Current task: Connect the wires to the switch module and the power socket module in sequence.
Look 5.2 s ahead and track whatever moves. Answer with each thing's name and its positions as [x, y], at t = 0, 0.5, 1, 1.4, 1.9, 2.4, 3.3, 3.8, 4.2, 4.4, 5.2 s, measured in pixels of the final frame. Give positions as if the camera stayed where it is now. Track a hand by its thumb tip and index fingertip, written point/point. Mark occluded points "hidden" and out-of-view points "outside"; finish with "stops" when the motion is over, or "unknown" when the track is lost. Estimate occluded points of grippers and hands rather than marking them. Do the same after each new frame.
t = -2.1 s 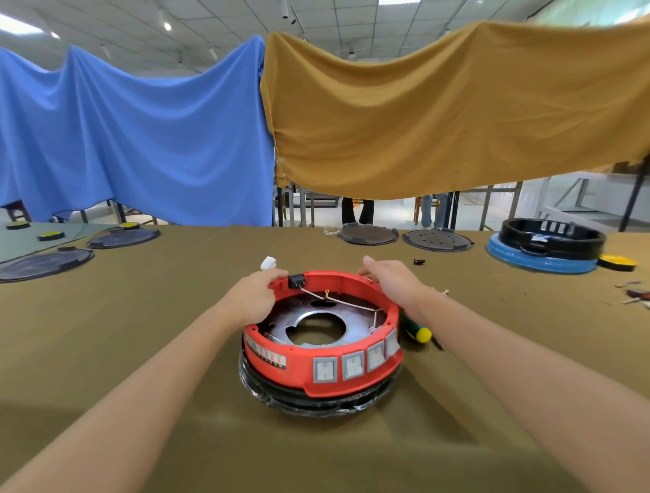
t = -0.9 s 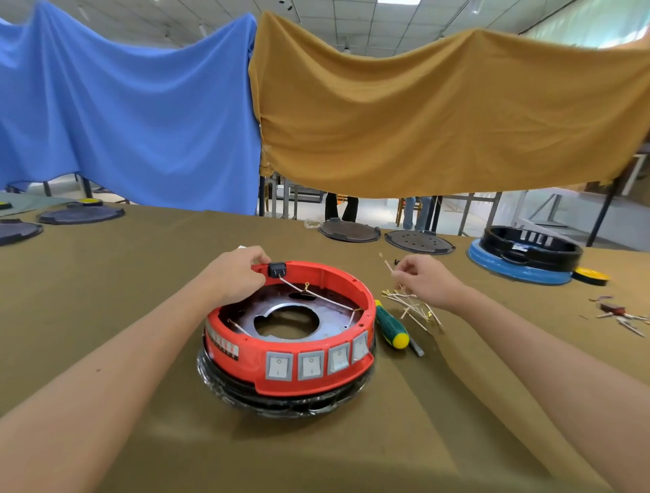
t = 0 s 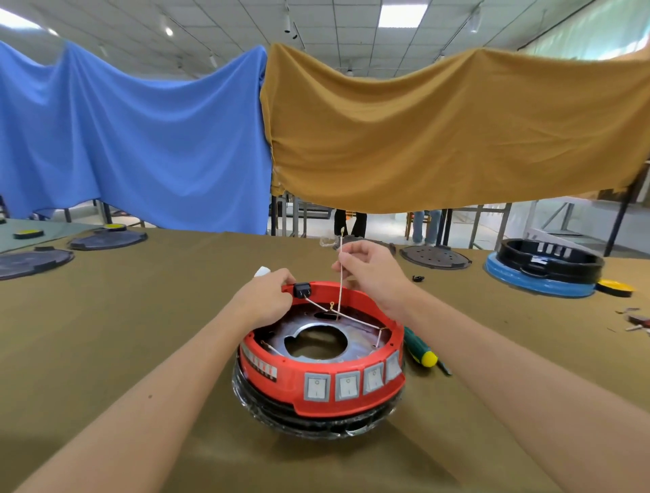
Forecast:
round red appliance housing with switches: [319, 356] [321, 358] [321, 358] [321, 358] [320, 359] [319, 351] [318, 356] [326, 344] [328, 349] [331, 350] [332, 353]
long white wire with brass terminals: [341, 276] [332, 285] [313, 269] [311, 270] [315, 266] [322, 271] [316, 302] [310, 291] [340, 296] [328, 307] [327, 315]
left hand: [281, 291]/[295, 286] [314, 269]/[317, 260] [299, 261]/[303, 269] [302, 271]/[306, 272] [260, 299]/[247, 288] [287, 282]/[288, 269] [279, 289]/[280, 285] [281, 290]/[281, 288] [267, 297]/[280, 288] stops
right hand: [343, 257]/[339, 255] [325, 267]/[325, 268] [317, 273]/[316, 271] [315, 274]/[310, 274] [321, 270]/[314, 270] [331, 271]/[327, 276] [319, 296]/[320, 304] [313, 291]/[311, 294] [304, 288]/[303, 291] [295, 301]/[295, 306] [295, 305]/[293, 309]

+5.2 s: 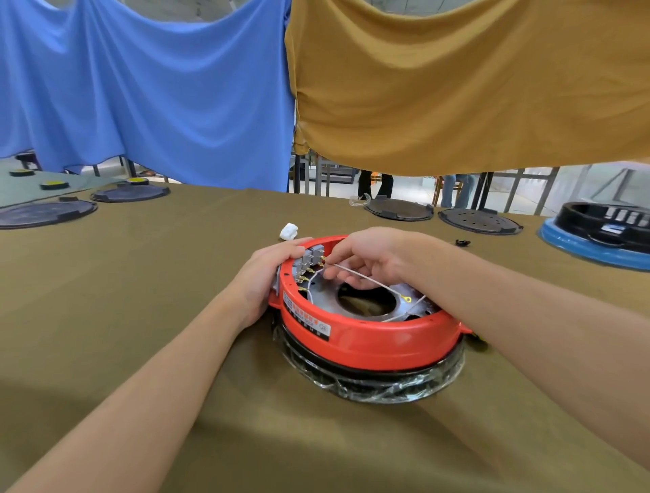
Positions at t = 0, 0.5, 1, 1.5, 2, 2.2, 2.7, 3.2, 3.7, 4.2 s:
right hand: [329, 264]/[327, 269] [330, 265]/[327, 269] [328, 264]/[327, 269] [328, 261]/[327, 269] [336, 262]/[334, 271] [336, 259]/[333, 270] [322, 260]/[333, 261] stops

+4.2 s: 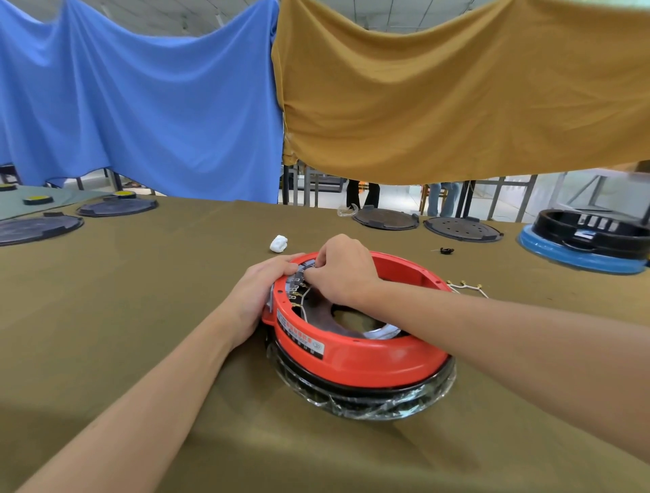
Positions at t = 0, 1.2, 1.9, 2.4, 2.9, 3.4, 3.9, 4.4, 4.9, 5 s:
short white wire with brass terminal: hidden hidden hidden hidden hidden [468, 287] [450, 262] [336, 266] stops
right hand: [309, 271]/[323, 276] [326, 278]/[325, 284] [326, 276]/[327, 285] [404, 222]/[401, 234] [468, 287]/[477, 294] [473, 291]/[477, 304] [446, 248]/[430, 253] [327, 250]/[323, 256] stops

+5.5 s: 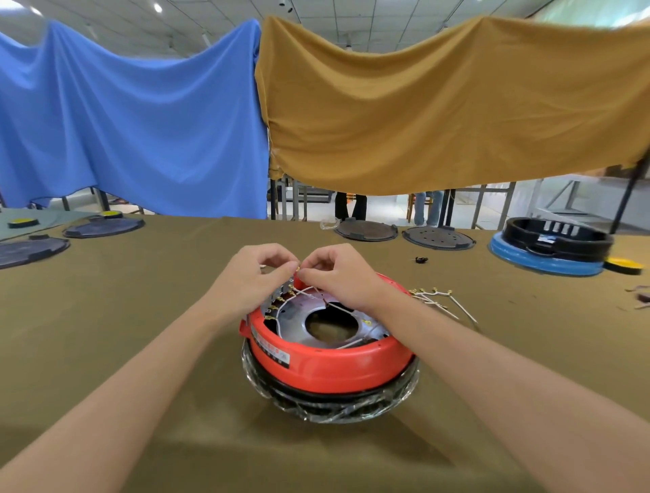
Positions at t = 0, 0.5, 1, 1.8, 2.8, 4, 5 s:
short white wire with brass terminal: [304, 274] [299, 269] [298, 268] [315, 265] [295, 274] [288, 294] [284, 294]
left hand: [295, 265]/[299, 271] [290, 267]/[287, 278] [294, 264]/[297, 278] [297, 260]/[301, 278] [273, 280]/[280, 270] [268, 282]/[281, 272] [268, 283]/[282, 272]
right hand: [301, 274]/[300, 278] [297, 270]/[298, 274] [297, 267]/[298, 273] [304, 267]/[302, 268] [297, 279]/[296, 282] [297, 292]/[294, 297] [292, 293]/[291, 299]

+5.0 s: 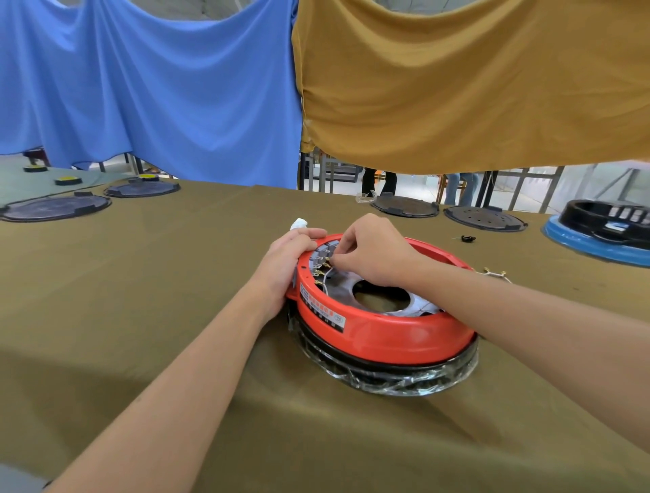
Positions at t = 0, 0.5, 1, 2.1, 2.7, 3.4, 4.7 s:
round red appliance housing with switches: [384, 314] [385, 314] [383, 313] [385, 312] [381, 311] [370, 298] [368, 297]
short white wire with brass terminal: [330, 260] [339, 259] hidden [358, 256] stops
left hand: [313, 247]/[328, 237] [312, 247]/[328, 237] [312, 247]/[327, 237] [319, 251]/[327, 239] [312, 246]/[311, 236] [305, 248]/[311, 235] [301, 259]/[317, 234]
right hand: [338, 259]/[337, 266] [336, 244]/[340, 259] [344, 271]/[350, 273] [401, 220]/[392, 217] [453, 254]/[424, 226] [504, 238]/[487, 231] [519, 262]/[513, 252]

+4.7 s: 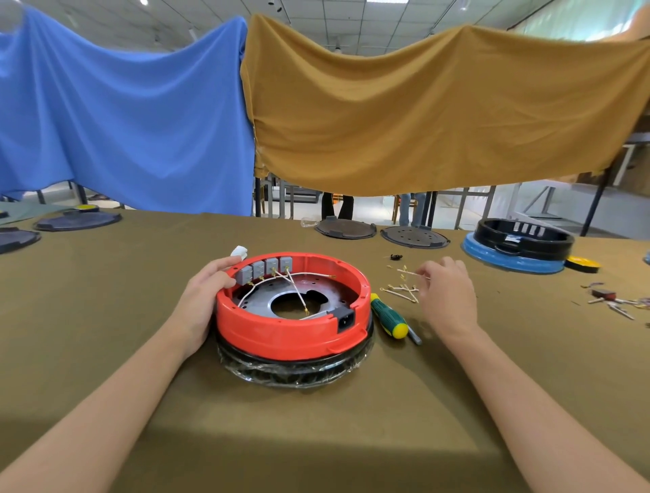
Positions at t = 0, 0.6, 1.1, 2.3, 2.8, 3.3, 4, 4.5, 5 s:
round red appliance housing with switches: [294, 317] [292, 318] [275, 317] [293, 316] [303, 323] [303, 319] stops
white wire with brass terminal: [408, 271] [390, 260] [384, 261] [322, 256] [286, 263] [288, 257] [269, 277] [259, 291] [258, 292]
left hand: [229, 286]/[245, 262] [230, 284]/[241, 265] [221, 268]/[228, 243] [252, 256]/[265, 253] [257, 262]/[265, 251] [267, 252]/[265, 259] [254, 258]/[261, 244] [250, 270]/[268, 255] [252, 270]/[270, 255]
right hand: [423, 276]/[419, 268] [397, 273]/[389, 272] [392, 272]/[383, 272] [327, 251]/[320, 258] [286, 259]/[284, 264] [274, 264]/[273, 264] [266, 277]/[269, 281] [259, 291]/[259, 294] [259, 292]/[259, 295]

